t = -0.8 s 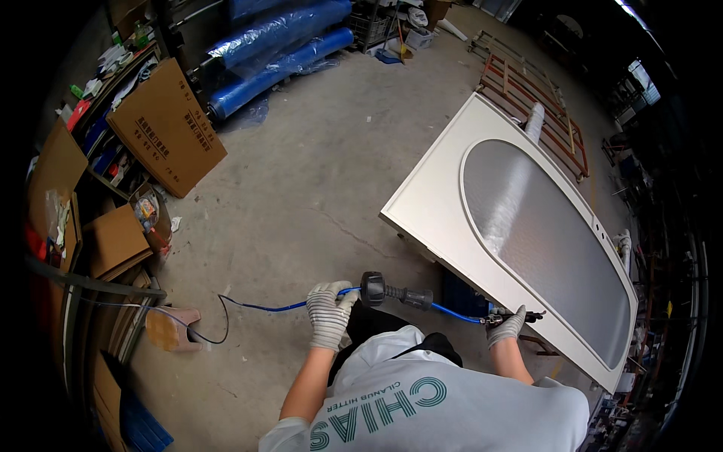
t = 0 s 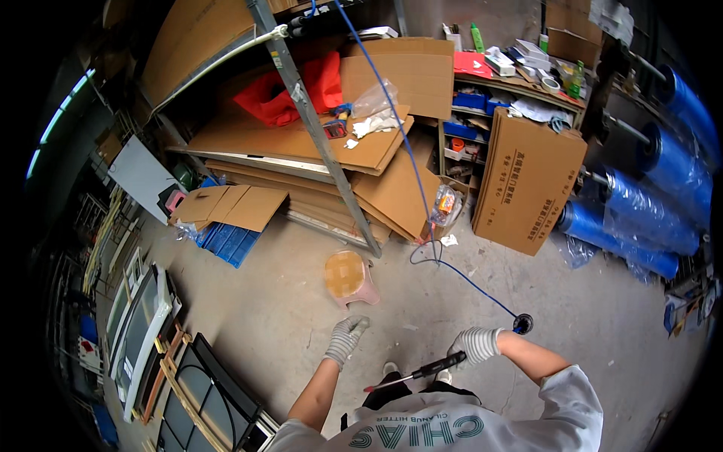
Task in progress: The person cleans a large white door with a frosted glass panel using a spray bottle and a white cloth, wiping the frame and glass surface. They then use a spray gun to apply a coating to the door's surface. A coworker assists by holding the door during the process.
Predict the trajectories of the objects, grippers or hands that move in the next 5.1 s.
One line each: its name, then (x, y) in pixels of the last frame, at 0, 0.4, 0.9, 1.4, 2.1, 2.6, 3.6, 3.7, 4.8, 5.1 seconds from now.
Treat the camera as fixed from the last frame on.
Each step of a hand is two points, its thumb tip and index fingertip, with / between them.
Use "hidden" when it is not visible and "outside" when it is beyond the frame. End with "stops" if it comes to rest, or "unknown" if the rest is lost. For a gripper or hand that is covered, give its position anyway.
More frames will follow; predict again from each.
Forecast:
black air spray gun with blue hose: (438, 365) (472, 314) (419, 305) (417, 302) (321, 33) (311, 24) stops
left hand: (368, 325)/(369, 322) (340, 305)/(341, 303) (319, 312)/(320, 310) (324, 306)/(323, 303) (303, 318)/(303, 318) (321, 304)/(321, 302) (540, 413)/(544, 411) (545, 424)/(548, 421) (548, 383)/(548, 376) (519, 360)/(517, 353)
right hand: (459, 363)/(459, 356) (476, 314)/(483, 311) (431, 310)/(438, 309) (432, 308)/(438, 306) (300, 47)/(310, 40) (354, 95)/(357, 67) outside outside unknown

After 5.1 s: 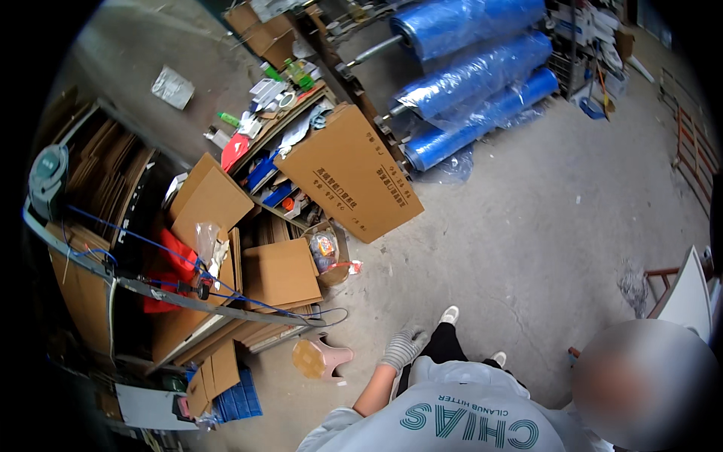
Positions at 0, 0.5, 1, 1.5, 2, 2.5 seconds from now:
left hand: (425, 336)/(422, 330) (381, 290)/(380, 289) (415, 284)/(418, 278) (522, 353)/(534, 344) (570, 423)/(592, 437) (572, 424)/(593, 434)

